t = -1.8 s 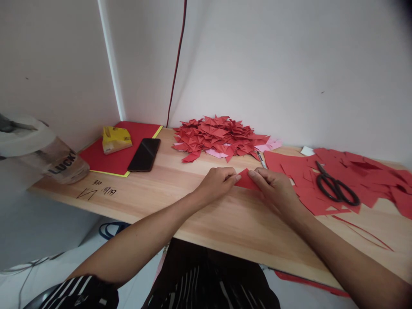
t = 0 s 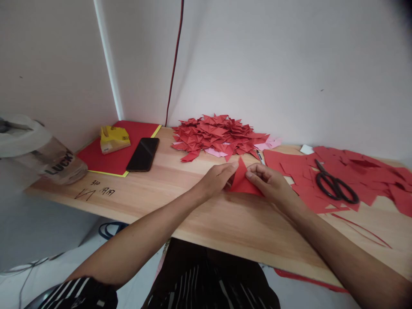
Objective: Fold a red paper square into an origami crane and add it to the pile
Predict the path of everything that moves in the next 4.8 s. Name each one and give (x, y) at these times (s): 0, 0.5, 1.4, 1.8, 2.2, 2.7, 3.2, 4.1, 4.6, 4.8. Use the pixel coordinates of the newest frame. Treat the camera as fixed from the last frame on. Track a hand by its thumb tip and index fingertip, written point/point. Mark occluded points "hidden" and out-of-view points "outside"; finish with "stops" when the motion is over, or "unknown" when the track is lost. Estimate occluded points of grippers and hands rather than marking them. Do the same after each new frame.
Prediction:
folded red paper: (243, 179) (234, 179) (233, 181) (232, 179) (230, 179) (229, 180) (229, 185) stops
left hand: (239, 165)/(233, 179) (231, 175)/(230, 167) (224, 187)/(232, 181) (226, 183)/(223, 187) (224, 187)/(222, 192) (225, 185)/(218, 190) (227, 190)/(218, 191) (222, 193)/(226, 191) stops
right hand: (245, 173)/(247, 179) (243, 180)/(237, 171) (239, 186)/(231, 186) (239, 186)/(233, 187) (241, 187)/(234, 190) (235, 182)/(238, 188) (236, 184)/(240, 192) stops

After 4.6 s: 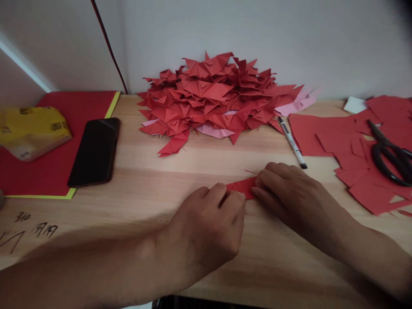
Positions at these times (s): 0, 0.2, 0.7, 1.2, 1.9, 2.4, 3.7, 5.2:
folded red paper: (243, 188) (242, 188) (246, 188) (244, 187) (240, 191) (241, 189) (237, 198) (240, 204)
left hand: (234, 210)/(241, 202) (234, 210)/(241, 202) (239, 212)/(243, 198) (238, 216)/(243, 197) (232, 233)/(243, 206) (236, 234)/(242, 207) (233, 236)/(245, 207) (230, 244)/(233, 216)
right hand: (256, 185)/(264, 195) (256, 185)/(264, 196) (262, 184)/(261, 190) (253, 238)/(242, 203) (242, 236)/(245, 199) (256, 226)/(260, 192) (234, 235)/(233, 195) (257, 245)/(251, 208)

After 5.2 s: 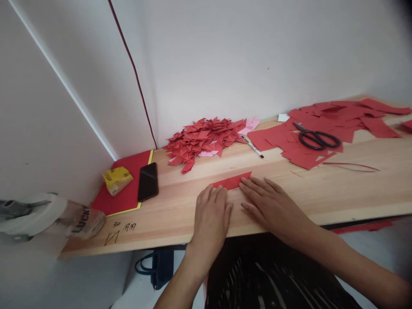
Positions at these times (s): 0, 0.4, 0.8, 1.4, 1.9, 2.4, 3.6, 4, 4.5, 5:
left hand: (229, 203)/(227, 190) (233, 191)/(228, 187) (231, 192)/(227, 186) (229, 195)/(233, 198) (233, 200)/(234, 195) (233, 196)/(234, 198) (232, 206)/(238, 200) stops
right hand: (244, 201)/(239, 186) (240, 186)/(239, 181) (235, 186)/(236, 185) (241, 195)/(241, 196) (240, 194)/(243, 197) (242, 193)/(243, 198) (245, 196)/(244, 196) (248, 210)/(237, 197) (250, 216)/(239, 200) (248, 216)/(241, 200)

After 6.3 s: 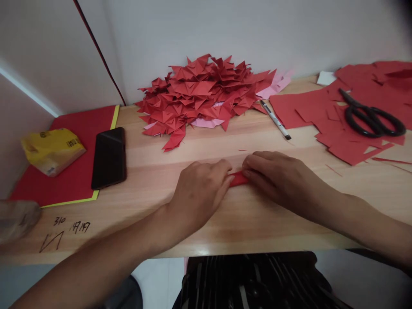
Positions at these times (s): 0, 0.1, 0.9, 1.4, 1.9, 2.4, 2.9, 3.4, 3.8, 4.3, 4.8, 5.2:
folded red paper: (238, 179) (237, 177) (232, 172) (232, 173) (234, 173) (242, 173) (237, 173) (238, 176) (241, 178) (239, 180) (244, 180) (243, 180)
left hand: (232, 174)/(228, 174) (231, 177)/(228, 174) (235, 184)/(237, 182) (231, 187)/(236, 180) (241, 192)/(234, 176) (244, 198)/(239, 173) (237, 200)/(235, 173) (230, 208)/(237, 179) (243, 210)/(239, 179) stops
right hand: (248, 170)/(249, 178) (247, 170)/(249, 177) (248, 165)/(250, 176) (248, 165)/(250, 176) (248, 166)/(251, 176) (251, 166)/(245, 161) (238, 208)/(233, 174) (237, 210)/(232, 176) (249, 208)/(243, 173) (241, 216)/(236, 176) (254, 206)/(247, 172) (254, 209)/(248, 174)

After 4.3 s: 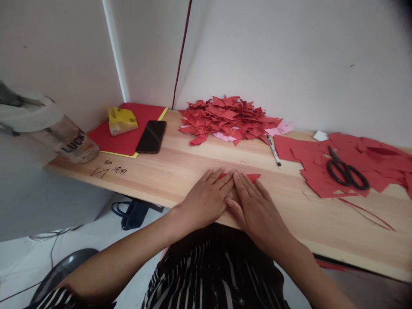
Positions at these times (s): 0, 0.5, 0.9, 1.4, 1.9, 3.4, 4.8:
folded red paper: (236, 177) (239, 178) (238, 178) (240, 176) (240, 170) (242, 166) (244, 166)
left hand: (231, 199)/(236, 179) (232, 198)/(236, 180) (233, 198)/(236, 180) (233, 177)/(234, 176) (235, 171)/(233, 167) (237, 163)/(235, 169) (238, 165)/(236, 170)
right hand: (229, 199)/(234, 174) (240, 197)/(243, 175) (240, 199)/(243, 176) (243, 178)/(242, 176) (242, 172)/(246, 172) (246, 165)/(250, 175) (244, 167)/(250, 176)

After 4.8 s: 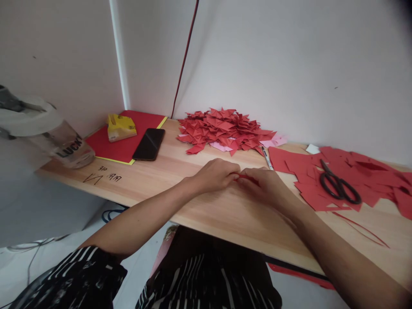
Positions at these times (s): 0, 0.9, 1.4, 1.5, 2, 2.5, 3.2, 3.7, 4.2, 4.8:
right hand: (240, 177)/(246, 186) (244, 180)/(254, 190) (246, 177)/(253, 188) (244, 177)/(252, 188) (243, 179)/(247, 188) (242, 176)/(250, 187) (243, 174)/(249, 188) (242, 177)/(245, 187) (242, 177)/(243, 184) (244, 178)/(247, 185)

